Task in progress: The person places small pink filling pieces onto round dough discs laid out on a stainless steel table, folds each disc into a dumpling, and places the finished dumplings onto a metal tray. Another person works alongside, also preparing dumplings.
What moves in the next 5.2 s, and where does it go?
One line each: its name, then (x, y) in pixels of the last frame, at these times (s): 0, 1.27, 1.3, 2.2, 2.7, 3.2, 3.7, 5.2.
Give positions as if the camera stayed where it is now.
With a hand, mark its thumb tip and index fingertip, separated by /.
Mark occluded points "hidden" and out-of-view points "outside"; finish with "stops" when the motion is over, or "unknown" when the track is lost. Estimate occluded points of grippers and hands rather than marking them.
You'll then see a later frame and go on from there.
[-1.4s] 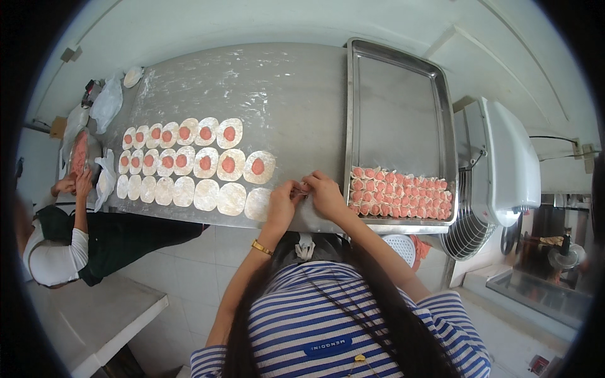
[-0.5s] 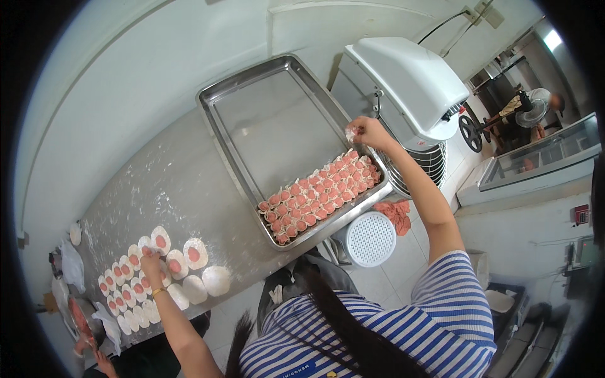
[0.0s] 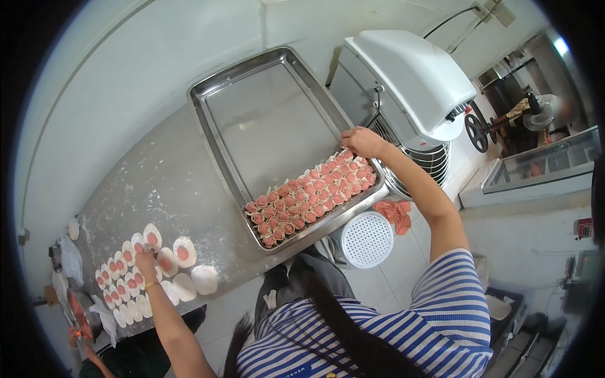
dough disc dumpling with pink filling: (152, 238) (145, 235) (147, 232) (217, 260) (239, 257) (242, 265) (247, 271) (255, 275)
left hand: (151, 250)/(146, 255) (134, 237)/(138, 234) (134, 237)/(138, 232) (196, 273)/(196, 264) (212, 264)/(213, 254) (209, 271)/(209, 260) (220, 275)/(219, 263) (233, 272)/(234, 265)
right hand: (352, 149)/(348, 148) (349, 152)/(347, 150) (350, 151)/(347, 149) (350, 148)/(338, 149) (341, 151)/(334, 152) (343, 151)/(340, 149) (348, 151)/(338, 151) (351, 118)/(350, 106)

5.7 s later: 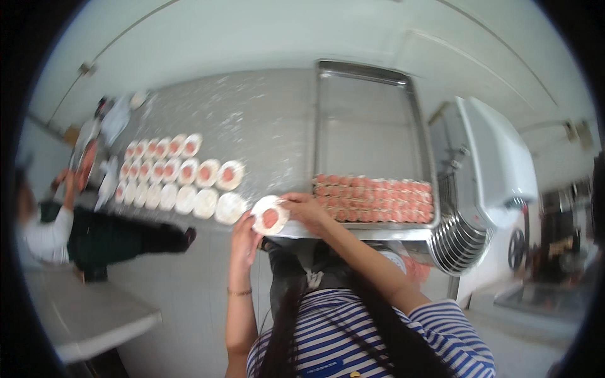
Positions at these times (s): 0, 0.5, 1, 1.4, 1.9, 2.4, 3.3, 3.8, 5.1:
dough disc dumpling with pink filling: (269, 216) (268, 218) (256, 212) (263, 212) (270, 215) (274, 215) (276, 212) (275, 210) (330, 154)
left hand: (252, 217)/(257, 208) (258, 228)/(259, 220) (256, 221)/(253, 218) (261, 222)/(255, 215) (272, 222)/(263, 214) (277, 224)/(269, 218) (276, 222)/(270, 215) (275, 219)/(268, 210) (222, 192)/(214, 194)
right hand: (281, 202)/(276, 200) (282, 213)/(278, 207) (270, 214)/(268, 206) (275, 213)/(272, 203) (279, 211)/(270, 205) (282, 214)/(275, 209) (283, 208)/(278, 204) (286, 208)/(277, 203) (331, 159)/(330, 148)

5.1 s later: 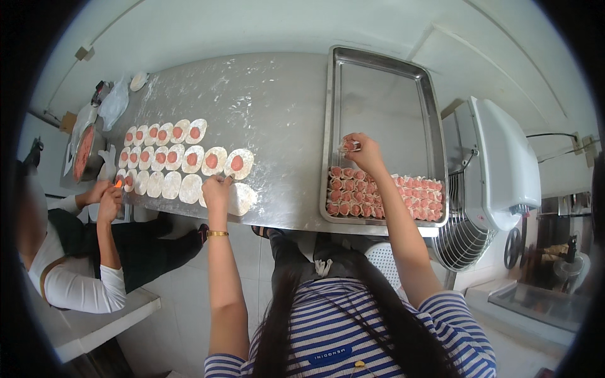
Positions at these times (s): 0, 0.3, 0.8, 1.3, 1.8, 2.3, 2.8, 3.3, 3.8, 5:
dough disc dumpling with pink filling: (347, 146) (338, 158) stops
dough disc dumpling with pink filling: (238, 163) (239, 164) (238, 164) (239, 162) (258, 166) (274, 181) (271, 177) (277, 183) (283, 191) (288, 191)
left hand: (229, 179)/(221, 181) (230, 177)/(224, 179) (228, 173)/(223, 174) (224, 164)/(226, 163) (238, 171)/(246, 166) (262, 189)/(264, 179) (269, 186)/(265, 182) (273, 195)/(267, 189) (286, 199)/(278, 193) (289, 199)/(282, 192)
right hand: (346, 150)/(346, 140) (339, 160)/(334, 151) (333, 163)/(332, 154) (345, 162)/(332, 155) (284, 160)/(279, 160) (288, 182)/(283, 174) (281, 178)/(279, 169) (286, 185)/(283, 175) (288, 190)/(284, 184) (295, 192)/(290, 185)

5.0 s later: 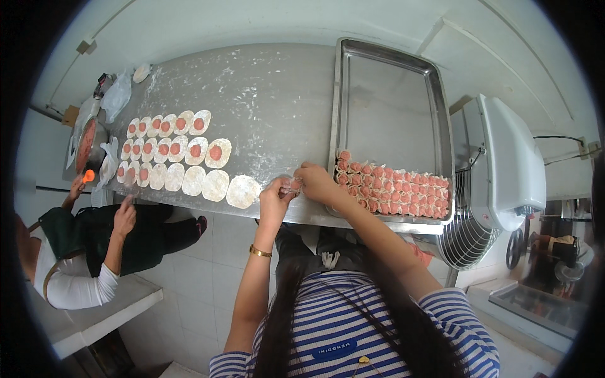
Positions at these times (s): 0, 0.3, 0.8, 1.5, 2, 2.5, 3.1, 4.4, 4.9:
dough disc dumpling with pink filling: (294, 184) (294, 182) (293, 177) (354, 140) (356, 156) stops
dough disc dumpling with pink filling: (199, 123) (199, 123) (199, 123) (199, 123) (199, 123) (199, 123) (204, 127) (280, 178) (277, 169)
left hand: (295, 192)/(288, 184) (294, 190)/(288, 182) (292, 188)/(287, 179) (241, 180)/(237, 175) (242, 184)/(239, 180) (231, 164)/(229, 161) (196, 134)/(189, 136) (273, 185)/(272, 176) (269, 177)/(267, 176)
right hand: (301, 185)/(296, 177) (301, 182)/(299, 174) (302, 179)/(295, 173) (350, 147)/(347, 136) (356, 158)/(350, 151) (359, 160)/(354, 151) (393, 165)/(387, 151) (292, 180)/(288, 171) (285, 177)/(284, 165)

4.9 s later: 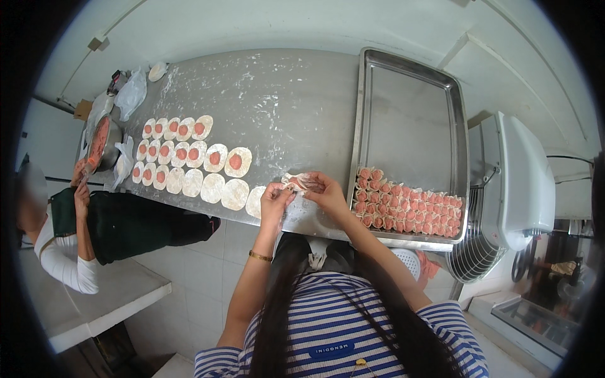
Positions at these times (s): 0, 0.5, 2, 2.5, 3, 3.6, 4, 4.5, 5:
dough disc dumpling with pink filling: (297, 182) (303, 184) (315, 196) (318, 189) (319, 183) (319, 182) (401, 161) (386, 177) (383, 177)
dough disc dumpling with pink filling: (201, 128) (201, 128) (201, 128) (201, 128) (201, 128) (201, 128) (201, 131) (204, 119) (274, 151)
left hand: (289, 189)/(286, 187) (298, 192)/(294, 188) (310, 202)/(308, 192) (316, 198)/(313, 187) (317, 190)/(316, 179) (228, 147)/(230, 148) (195, 138)/(190, 141) (193, 122)/(197, 117) (256, 153)/(260, 148)
right hand: (304, 190)/(304, 177) (315, 186)/(312, 174) (320, 194)/(318, 189) (328, 191)/(323, 182) (326, 184)/(322, 177) (325, 189)/(319, 177) (401, 170)/(398, 156) (393, 183)/(381, 169) (387, 180)/(374, 166)

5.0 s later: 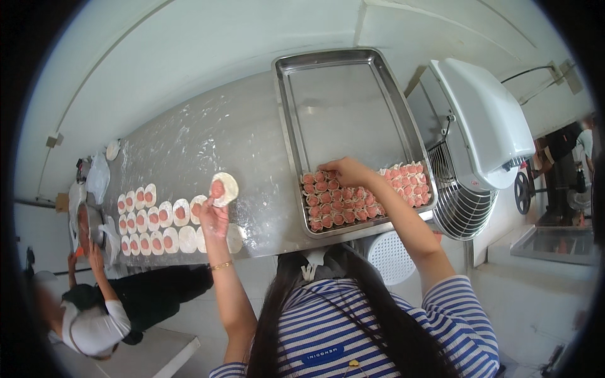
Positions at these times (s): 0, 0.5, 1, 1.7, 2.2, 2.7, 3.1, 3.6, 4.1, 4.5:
dough disc dumpling with pink filling: (222, 190) (254, 210) (251, 213) (258, 226) (248, 223) (260, 227) (265, 227) stops
left hand: (209, 197)/(212, 192) (238, 217)/(242, 206) (243, 214)/(248, 200) (258, 229)/(257, 218) (255, 227)/(252, 224) (265, 231)/(261, 225) (272, 230)/(266, 225) stops
right hand: (337, 175)/(320, 167) (338, 177)/(317, 170) (274, 198)/(269, 197) (276, 223)/(272, 214) (267, 222)/(265, 215) (280, 222)/(272, 213) (279, 220)/(274, 215) stops

